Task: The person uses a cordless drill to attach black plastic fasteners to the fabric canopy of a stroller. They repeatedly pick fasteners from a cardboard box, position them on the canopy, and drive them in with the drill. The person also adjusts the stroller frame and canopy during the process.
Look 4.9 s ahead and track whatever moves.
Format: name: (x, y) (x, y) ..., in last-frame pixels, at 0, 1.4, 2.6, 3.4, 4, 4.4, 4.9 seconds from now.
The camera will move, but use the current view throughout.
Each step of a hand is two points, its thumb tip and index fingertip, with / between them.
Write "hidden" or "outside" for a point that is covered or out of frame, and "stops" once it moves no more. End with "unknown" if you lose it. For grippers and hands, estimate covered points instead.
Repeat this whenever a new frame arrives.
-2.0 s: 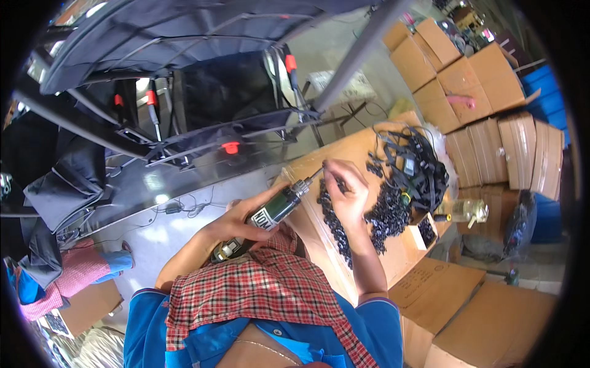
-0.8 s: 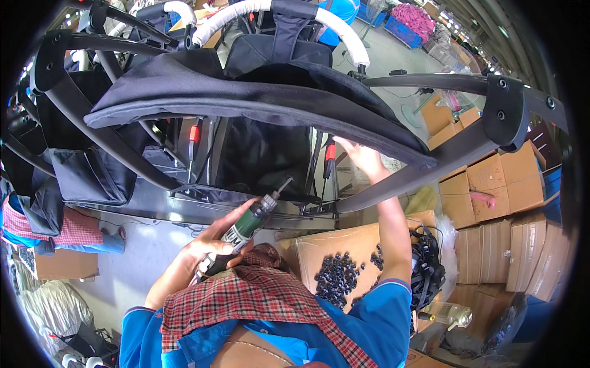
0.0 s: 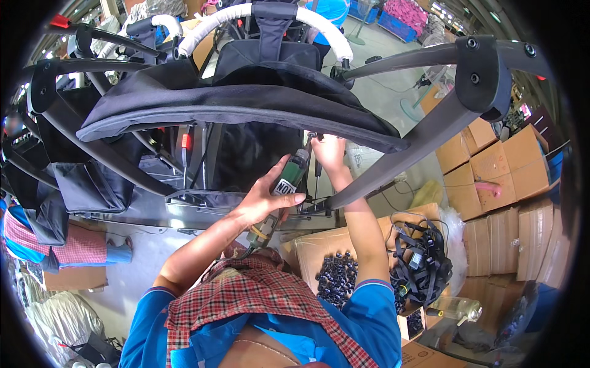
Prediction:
green and black electric drill: (284, 189) (290, 188) (291, 190) (297, 182) (158, 270) (189, 180) (171, 218)
left hand: (305, 199)/(289, 158) (306, 202)/(289, 158) (306, 203)/(289, 160) (307, 197)/(296, 157) (148, 268)/(170, 239) (199, 143)/(203, 149) (201, 137)/(209, 146)
right hand: (312, 133)/(313, 121) (326, 145)/(326, 135) (324, 144)/(327, 134) (324, 140)/(329, 132) (325, 147)/(327, 146) (338, 129)/(330, 133) (336, 139)/(333, 140)

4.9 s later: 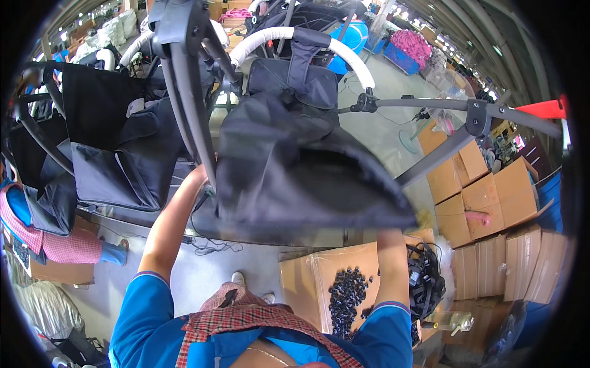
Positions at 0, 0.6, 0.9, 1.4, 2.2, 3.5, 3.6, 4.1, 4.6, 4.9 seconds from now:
green and black electric drill: (190, 224) (169, 262) (236, 293) (293, 313) (326, 330) (330, 335) (331, 332) (331, 322) (279, 305) (212, 273)
black stroller with fabric canopy: (295, 143) (289, 175) stops
small black plastic fastener: hidden hidden hidden hidden hidden hidden hidden hidden (363, 219) (289, 205)
left hand: (233, 149)/(238, 158) (183, 223)/(191, 229) (255, 287)/(252, 282) (307, 326)/(303, 300) (330, 346)/(338, 319) (334, 348)/(342, 325) (335, 346)/(341, 323) (339, 338)/(352, 303) (282, 341)/(302, 256) (207, 309)/(241, 226)
right hand: (353, 166)/(348, 167) (401, 238)/(394, 237) (365, 323)/(364, 322) (366, 316)/(367, 314) (365, 320)/(367, 315) (363, 330)/(364, 326) (360, 324)/(361, 319) (377, 305)/(379, 303) (360, 227)/(369, 211) (293, 217)/(295, 202)

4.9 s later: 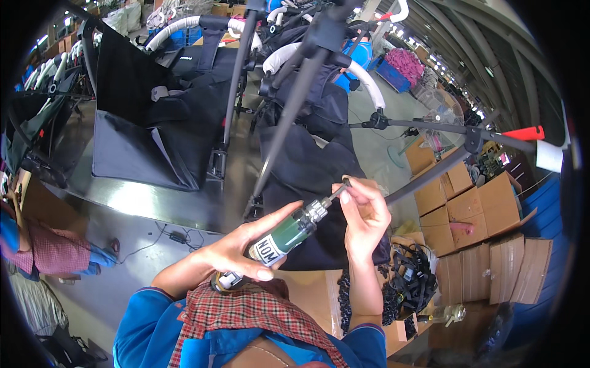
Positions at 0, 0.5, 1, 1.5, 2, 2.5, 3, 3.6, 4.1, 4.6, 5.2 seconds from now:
green and black electric drill: (273, 246) (202, 216) (208, 186) (231, 161) (260, 147) (268, 148) (228, 233) (208, 267) (186, 249) (208, 225) (226, 210)
black stroller with fabric canopy: (309, 166) (319, 155) (305, 119) (310, 128) (314, 131) (320, 135) (319, 144) (251, 128) (150, 119) (112, 127) (112, 127)
small black plastic fastener: (347, 183) (296, 149) (271, 107) (280, 69) (321, 58) (329, 60) hidden hidden hidden hidden hidden
left hand: (275, 279)/(296, 205) (179, 249)/(244, 180) (185, 223)/(234, 146) (231, 191)/(246, 117) (276, 177)/(276, 99) (253, 165)/(295, 114) (229, 221)/(230, 202) (206, 257)/(206, 242) (182, 246)/(187, 237) (211, 223)/(214, 218) (229, 206)/(226, 208)
right hand: (344, 195)/(348, 182) (342, 171)/(354, 162) (328, 68)/(333, 54) (308, 61)/(317, 45) (332, 76)/(324, 42) (338, 71)/(331, 48) (422, 166)/(416, 158) (298, 143)/(292, 141) (188, 130)/(208, 124) (237, 107)/(238, 97) (309, 75)/(305, 78)

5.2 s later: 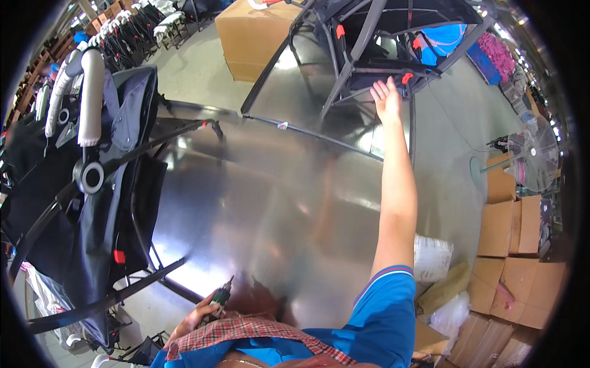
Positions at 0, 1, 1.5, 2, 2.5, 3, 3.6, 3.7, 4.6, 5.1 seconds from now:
green and black electric drill: (216, 304) (213, 330) outside outside outside outside outside stops
black stroller with fabric canopy: (383, 37) (299, 311) (274, 312) stops
left hand: (216, 306)/(221, 291) (215, 335)/(229, 320) outside outside outside outside outside outside outside outside
right hand: (390, 76)/(383, 77) (226, 316)/(229, 309) outside outside outside outside outside outside outside outside

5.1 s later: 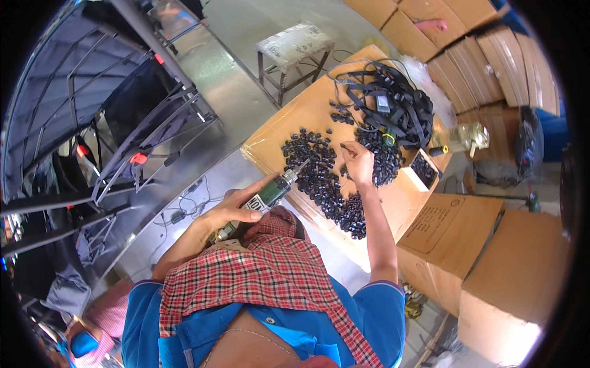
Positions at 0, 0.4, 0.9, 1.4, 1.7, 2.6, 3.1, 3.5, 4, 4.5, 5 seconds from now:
green and black electric drill: (258, 201) (222, 202) (118, 246) (112, 250) (106, 236) (96, 171) (102, 164) (100, 165) (100, 196) (180, 205) (257, 201)
black stroller with fabric canopy: (101, 92) (101, 92) (101, 92) (109, 90) (117, 83) (112, 87) (110, 86) (108, 85) (107, 98) stops
small black plastic fastener: (343, 145) (264, 116) (97, 174) (92, 188) (86, 175) (77, 132) (78, 130) (78, 130) hidden hidden hidden
left hand: (259, 218)/(274, 174) (226, 222)/(232, 164) (118, 273)/(116, 205) (110, 273)/(111, 214) (103, 257)/(107, 199) (98, 168)/(91, 159) (108, 160)/(92, 156) (103, 163)/(90, 153) (93, 205)/(102, 165) (177, 222)/(200, 179) (262, 216)/(274, 181)
right hand: (343, 151)/(343, 145) (266, 125)/(261, 110) (116, 141)/(102, 129) (83, 142)/(84, 129) (87, 134)/(106, 126) (89, 126)/(90, 123) (89, 125)/(93, 125) (88, 125)/(93, 124) (104, 122)/(103, 118) (306, 168)/(308, 162) (347, 177)/(348, 178)

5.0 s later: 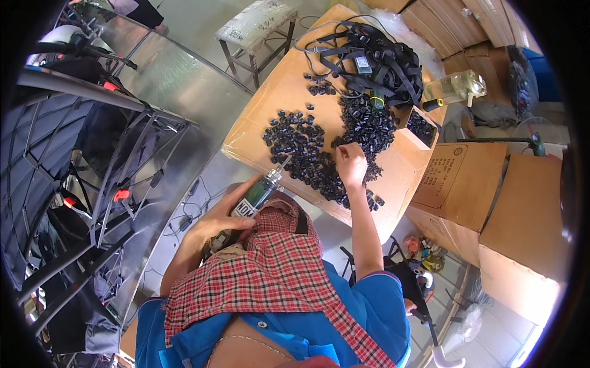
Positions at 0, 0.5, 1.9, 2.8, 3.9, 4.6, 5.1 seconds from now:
green and black electric drill: (248, 205) (287, 199) (242, 207) (170, 232) (125, 221) (118, 222) (110, 153)
black stroller with fabric canopy: (78, 152) (78, 152) (78, 152) (78, 152) (78, 152) (71, 137) (74, 132)
small black plastic fastener: hidden hidden (337, 141) (209, 139) (106, 139) (91, 154) (97, 87)
left hand: (255, 223)/(262, 178) (298, 223)/(301, 169) (250, 228)/(254, 174) (177, 258)/(178, 190) (130, 247)/(123, 174) (121, 241)/(112, 185) (116, 152)/(102, 129)
right hand: (340, 149)/(341, 150) (342, 151)/(336, 149) (341, 140)/(340, 137) (216, 136)/(205, 133) (153, 50)/(141, 76) (116, 69)/(112, 69) (99, 91)/(101, 80)

